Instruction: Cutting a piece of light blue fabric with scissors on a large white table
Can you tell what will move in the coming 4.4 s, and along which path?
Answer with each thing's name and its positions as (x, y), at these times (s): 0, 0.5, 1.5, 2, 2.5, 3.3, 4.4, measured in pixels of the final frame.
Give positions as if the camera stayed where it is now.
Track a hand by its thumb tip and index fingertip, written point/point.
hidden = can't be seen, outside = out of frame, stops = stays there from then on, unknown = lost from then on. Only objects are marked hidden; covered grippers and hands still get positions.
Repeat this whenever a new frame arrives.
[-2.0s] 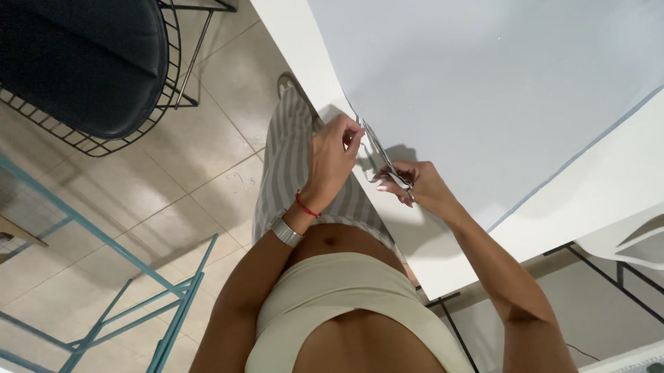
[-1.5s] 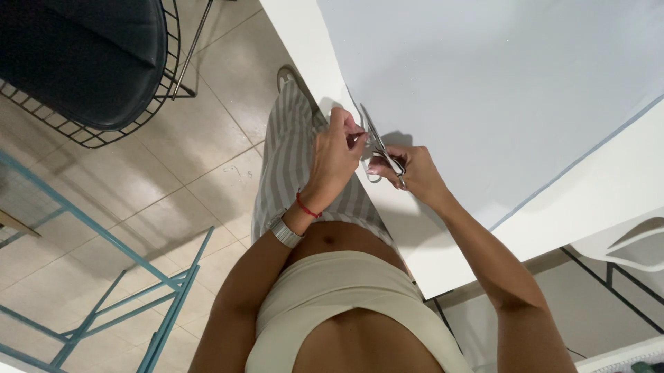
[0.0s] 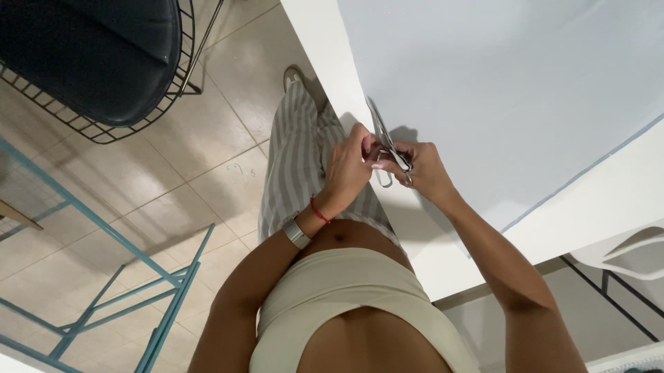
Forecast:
metal scissors: (389, 145) (389, 143) (384, 133) (382, 127) (380, 125) (376, 116) (371, 101)
left hand: (378, 150)/(365, 148) (378, 156)/(365, 151) (376, 155)/(362, 159) (379, 161)/(365, 160) (381, 162)/(369, 164) (378, 165)/(375, 163) (376, 168)/(373, 169)
right hand: (371, 163)/(388, 168) (369, 159)/(384, 163) (364, 151)/(383, 158) (363, 147)/(382, 154) (367, 146)/(388, 151) (357, 136)/(373, 141) (350, 122)/(368, 129)

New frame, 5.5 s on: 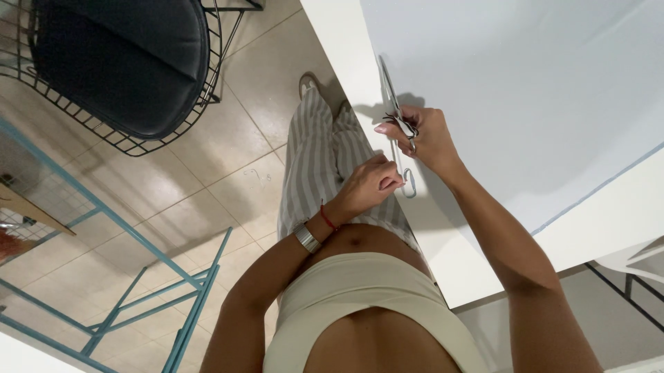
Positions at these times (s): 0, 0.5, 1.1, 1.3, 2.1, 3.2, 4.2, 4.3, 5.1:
metal scissors: (397, 109) (396, 104) (396, 97) (395, 92) (391, 79) (387, 64) (386, 56) (385, 54) (379, 33)
thin light blue fabric strip: (399, 169) (397, 164) (396, 160) (394, 158) (392, 152) (390, 143) (388, 141) (387, 139) (386, 134)
left hand: (401, 181)/(383, 186) (401, 182)/(380, 185) (399, 182)/(380, 187) (399, 183)/(381, 189) (401, 189)/(381, 191) (403, 186)/(380, 190) (399, 191)/(382, 194) stops
right hand: (375, 127)/(398, 138) (372, 123)/(395, 131) (371, 113)/(396, 122) (372, 110)/(398, 120) (366, 99)/(392, 109) (363, 86)/(386, 94) (361, 77)/(384, 85) (361, 75)/(386, 84) (358, 55)/(368, 69)

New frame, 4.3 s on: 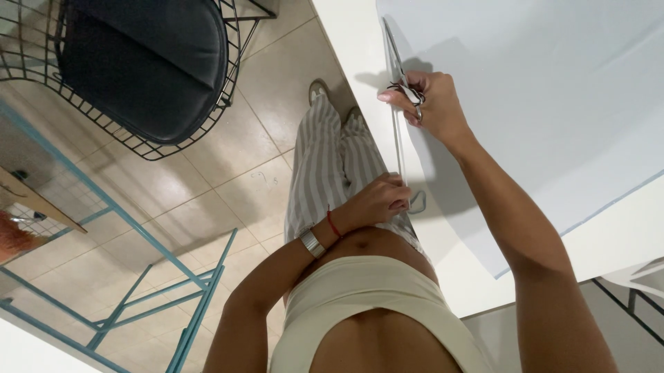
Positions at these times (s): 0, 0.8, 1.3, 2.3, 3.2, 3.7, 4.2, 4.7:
metal scissors: (403, 75) (398, 56) (399, 56) (571, 182) (605, 235) (449, 190) (433, 172) (432, 169)
large light blue fabric sheet: (524, 105) (524, 105) (524, 105) (537, 121) (555, 110) stops
thin light blue fabric strip: (399, 153) (398, 148) (398, 148) (416, 81) (416, 166) (406, 141) stops
left hand: (410, 204)/(392, 206) (406, 207)/(393, 206) (405, 208)/(392, 205) (442, 141)/(467, 107) (397, 183)/(403, 177) (412, 145)/(403, 141) (412, 150)/(406, 153) (414, 152)/(409, 155)
right hand: (378, 94)/(402, 103) (377, 76)/(385, 89) (374, 77)/(389, 91) (547, 170)/(601, 170) (585, 223)/(620, 215) (439, 210)/(443, 202) (417, 189)/(426, 191) (413, 186)/(423, 186)

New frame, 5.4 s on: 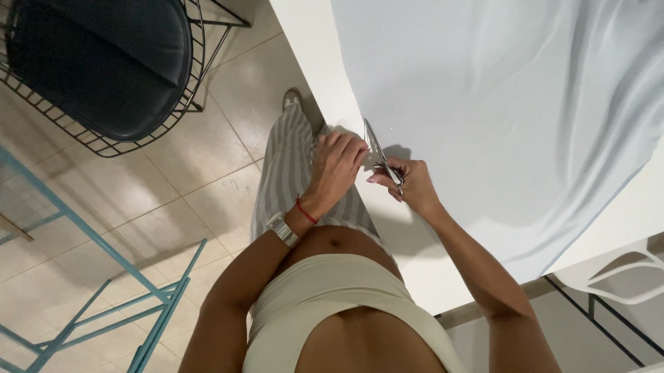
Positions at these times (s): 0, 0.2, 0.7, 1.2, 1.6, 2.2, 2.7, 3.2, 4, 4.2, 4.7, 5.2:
metal scissors: (385, 162) (382, 156) (381, 154) (380, 149) (378, 143) (378, 144) (375, 138) (376, 140) (375, 135) (375, 130) (375, 131) (393, 244)
thin light blue fabric strip: (365, 140) (365, 143) (365, 145) (365, 147) (365, 152) (364, 151) (362, 153) (362, 155) (362, 161) (368, 176) (366, 171) (395, 284)
left hand: (368, 150)/(364, 152) (368, 151)/(366, 152) (366, 154)/(366, 153) (366, 160)/(363, 159) (364, 160)/(363, 162) (364, 162)/(363, 164) (363, 167)/(363, 169) (362, 168)/(362, 170) (361, 172)/(361, 177) (363, 173)/(361, 179) (363, 169)/(361, 175) (402, 284)/(411, 285)
right hand: (366, 179)/(377, 180) (365, 174)/(376, 176) (362, 171)/(377, 174) (362, 166)/(377, 170) (362, 159)/(376, 165) (362, 160)/(372, 165) (360, 153)/(370, 158) (360, 157)/(371, 161) (360, 149)/(372, 155) (359, 145)/(371, 152) (361, 149)/(370, 153) (378, 268)/(380, 245)

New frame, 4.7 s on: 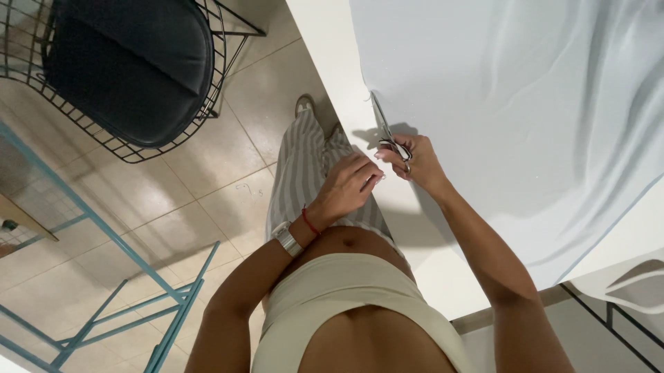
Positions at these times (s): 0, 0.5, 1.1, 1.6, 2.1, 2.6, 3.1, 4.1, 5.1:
metal scissors: (390, 138) (409, 248) (613, 344) (563, 277) (509, 206) (389, 150) (386, 138) (385, 135) (383, 133)
thin light blue fabric strip: (381, 176) (410, 287) (541, 251) (542, 212) (543, 164) stops
left hand: (379, 174)/(377, 180) (421, 287)/(430, 288) (600, 322)/(600, 313) (428, 142)/(428, 132) (366, 108)/(363, 111) (369, 110)/(366, 113) (373, 112)/(370, 113) (371, 116)/(369, 120) (368, 99)/(364, 103)
right hand: (376, 155)/(385, 159) (394, 272)/(396, 249) (609, 314)/(604, 284) unknown

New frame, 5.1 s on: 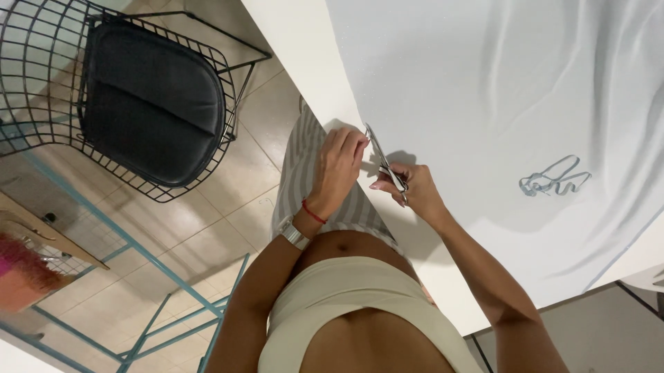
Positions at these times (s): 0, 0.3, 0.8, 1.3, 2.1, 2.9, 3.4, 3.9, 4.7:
metal scissors: (386, 167) (384, 162) (385, 162) (383, 157) (380, 154) (377, 146) (376, 144) (375, 141) (374, 132)
left hand: (367, 140)/(364, 145) (368, 143)/(364, 149) (369, 144)/(365, 151) (365, 149)/(364, 155) (366, 156)/(366, 157) (364, 160)/(366, 159) (365, 163)/(365, 163) (367, 167)/(364, 169) (369, 168)/(362, 174)
right hand: (371, 188)/(381, 188) (370, 185)/(381, 185) (370, 184)/(381, 185) (368, 180)/(378, 180) (363, 174)/(373, 175) (361, 164)/(373, 170) (359, 162)/(373, 169) (358, 159)/(372, 166) (355, 153)/(370, 159)

